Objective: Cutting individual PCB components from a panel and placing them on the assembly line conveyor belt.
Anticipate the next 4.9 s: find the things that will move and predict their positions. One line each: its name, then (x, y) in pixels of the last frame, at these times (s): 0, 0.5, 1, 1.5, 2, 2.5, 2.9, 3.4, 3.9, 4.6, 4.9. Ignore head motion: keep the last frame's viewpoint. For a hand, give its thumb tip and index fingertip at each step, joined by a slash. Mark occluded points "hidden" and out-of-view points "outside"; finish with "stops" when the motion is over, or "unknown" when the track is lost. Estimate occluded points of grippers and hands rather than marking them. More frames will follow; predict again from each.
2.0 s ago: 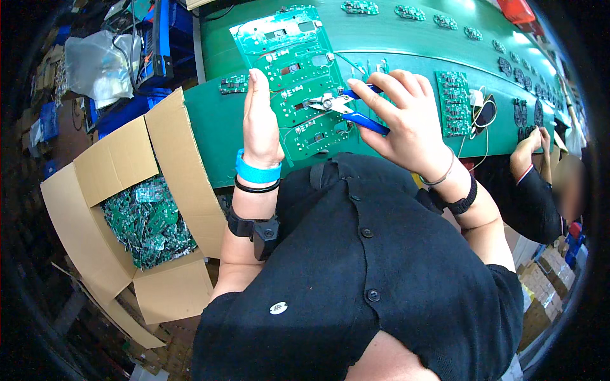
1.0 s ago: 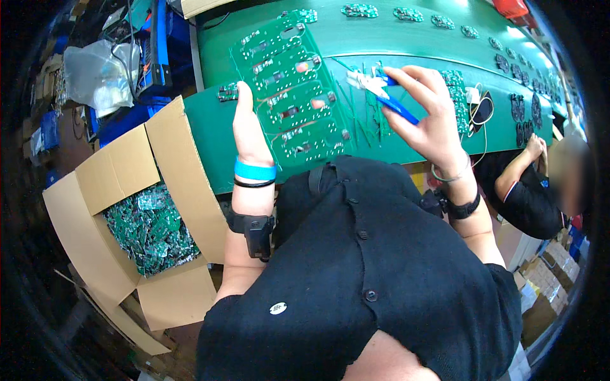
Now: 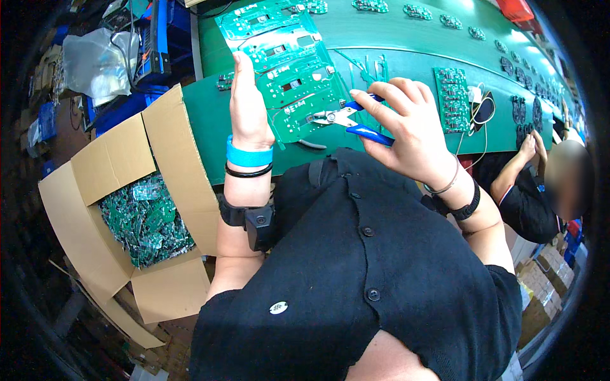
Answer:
green circuit board panel: (284, 69) (281, 66) (276, 68) (302, 98) (303, 110) (265, 127) (255, 120) (288, 98) (314, 92) (309, 93) (314, 98)
blue-handled cutters: (349, 119) (347, 115) (357, 105) (375, 93) (405, 118) (416, 118) stops
grey-handled pliers: (310, 144) (310, 144) (310, 144) (310, 144) (310, 144) (310, 144) (303, 123) (361, 114) (387, 118) (393, 123) (395, 96)
left hand: (237, 51)/(282, 35) (234, 48)/(277, 30) (226, 57)/(271, 38) (262, 79)/(309, 64) (274, 89)/(316, 84) (228, 114)/(268, 101) (212, 113)/(238, 97) (245, 81)/(286, 69) (274, 72)/(321, 70) (269, 73)/(315, 68) (277, 77)/(309, 71)
right hand: (372, 136)/(359, 94) (370, 135)/(356, 94) (374, 126)/(366, 90) (384, 109)/(385, 77) (395, 121)/(402, 98) (320, 127)/(328, 108) (327, 127)/(320, 108) (368, 131)/(359, 115) (385, 136)/(369, 126) (395, 142)/(381, 126) (385, 113)/(373, 97)

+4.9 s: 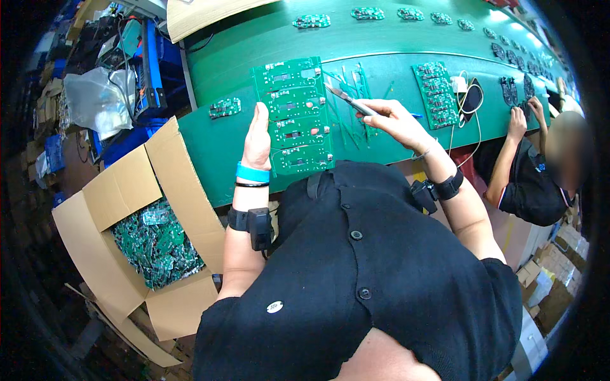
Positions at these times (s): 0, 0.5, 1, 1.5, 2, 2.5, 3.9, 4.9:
green circuit board panel: (295, 116) (286, 124) (310, 110) (301, 107) (294, 109) (303, 111) (292, 106) (304, 161)
grey-handled pliers: (353, 102) (364, 101) (337, 81) (312, 102) (347, 116) (352, 118) (352, 102) (365, 100)
left hand: (258, 101)/(287, 91) (247, 111)/(287, 101) (276, 96)/(307, 90) (270, 100)/(292, 91) (277, 101)/(289, 93) (285, 103)/(296, 95) (275, 91)/(284, 91) (289, 145)/(294, 146)
right hand: (364, 119)/(353, 105) (377, 116)/(368, 110) (335, 108)/(335, 95) (326, 120)/(326, 92) (361, 129)/(355, 115) (369, 129)/(358, 130) (362, 118)/(355, 100) (378, 118)/(369, 115)

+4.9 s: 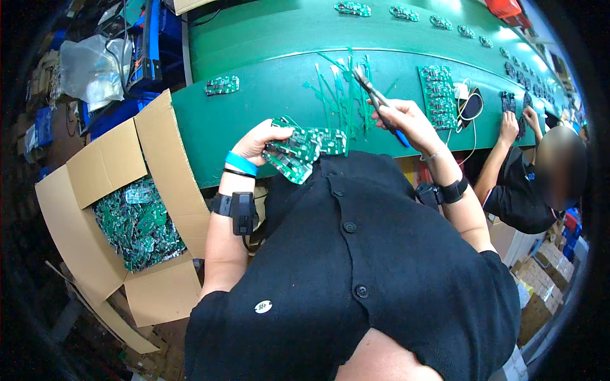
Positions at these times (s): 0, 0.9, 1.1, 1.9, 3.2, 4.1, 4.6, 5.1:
green circuit board panel: (300, 148) (303, 126) (300, 129) (241, 93) (235, 36) (216, 58) (220, 86) (223, 88)
grey-handled pliers: (372, 92) (374, 135) (379, 132) (277, 124) stops
small green circuit board: hidden hidden hidden hidden (243, 29) (279, 20) (271, 17) (293, 8)
left hand: (288, 129)/(292, 131) (286, 104)/(300, 109) (281, 111)/(297, 114) (223, 82)/(241, 79) (213, 29)/(235, 35) (220, 47)/(207, 47) (223, 94)/(220, 93) (237, 43)/(227, 28)
right hand: (380, 113)/(371, 109) (381, 149)/(374, 146) (386, 146)/(381, 145) (289, 98)/(290, 74) (260, 21)/(257, 21) (242, 45)/(237, 29) (278, 27)/(273, 15) (368, 56)/(367, 44)

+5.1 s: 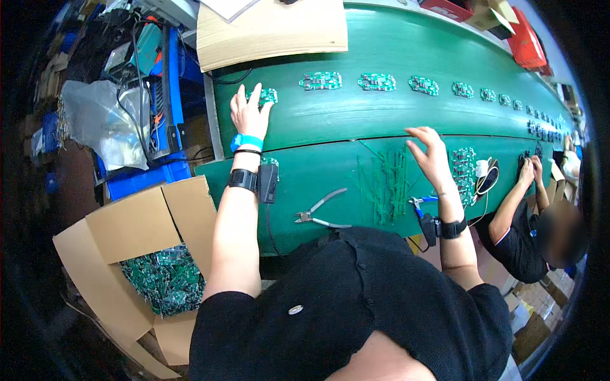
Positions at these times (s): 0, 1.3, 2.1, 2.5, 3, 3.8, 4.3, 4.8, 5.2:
blue-handled cutters: (420, 204) (420, 204) (398, 217) (394, 222) (397, 218) (406, 222) (421, 233) (400, 238) (401, 238)
green circuit board panel: (463, 175) (358, 186) (337, 202) (338, 204) (340, 203) (329, 210) (342, 195) stops
small green circuit board: (260, 97) (362, 225) stops
left hand: (270, 103)/(259, 85) (346, 186)/(368, 180) (327, 223)/(342, 200) (331, 230)/(340, 207) (332, 229)/(342, 207) (304, 226)/(351, 204) (325, 215)/(354, 195) (338, 225)/(355, 203) (341, 227)/(362, 206)
right hand: (408, 143)/(408, 130) (400, 217)/(393, 195) (396, 220)/(405, 195) (395, 223)/(405, 199) (397, 220)/(407, 197) (404, 226)/(410, 205) (419, 238)/(431, 216) (402, 240)/(410, 221) (402, 239)/(411, 218)

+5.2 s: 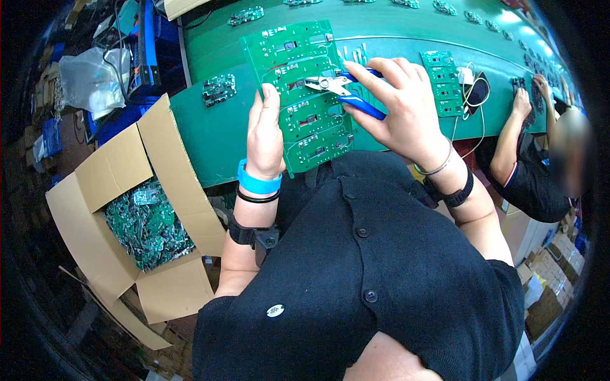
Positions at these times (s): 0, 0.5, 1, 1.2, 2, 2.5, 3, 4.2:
blue-handled cutters: (343, 88) (343, 87) (355, 72) (358, 81) (337, 99) (333, 100) (332, 100) (344, 118)
green circuit board panel: (300, 95) (300, 94) (292, 99) (278, 107) (284, 80) (282, 80) (280, 80) (280, 72)
left hand: (267, 83)/(293, 67) (263, 81)/(288, 66) (245, 89)/(276, 70) (236, 93)/(278, 69) (240, 67)/(275, 49) (241, 67)/(266, 50) (234, 70)/(265, 49) (233, 54)/(272, 36)
right hand: (357, 106)/(350, 65) (357, 105)/(345, 65) (363, 93)/(361, 58) (363, 99)/(363, 67) (352, 116)/(346, 77) (351, 120)/(340, 82) (356, 118)/(336, 80) (358, 131)/(352, 95)

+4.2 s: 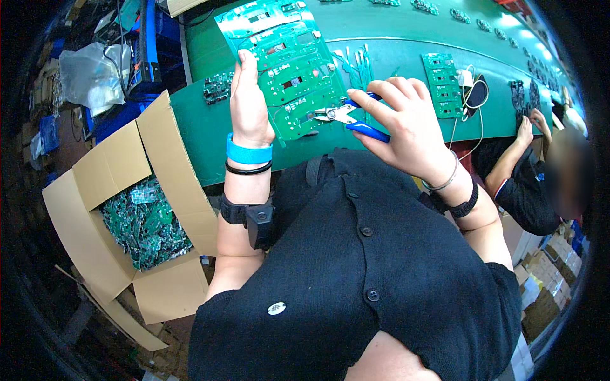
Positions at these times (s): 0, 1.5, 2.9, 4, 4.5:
blue-handled cutters: (349, 116) (361, 81) (410, 101) stops
grey-handled pliers: (311, 133) hidden (285, 123) (360, 117) (366, 88)
green circuit board panel: (284, 70) (291, 97) (240, 139) (302, 94) (301, 97)
left hand: (238, 51)/(277, 34) (250, 81)/(292, 62) (197, 143)/(224, 122) (262, 77)/(306, 71) (269, 79)/(294, 72)
right hand: (362, 130)/(357, 94) (365, 98)/(365, 69) (311, 135)/(287, 109) (379, 128)/(356, 129) (377, 106)/(366, 88)

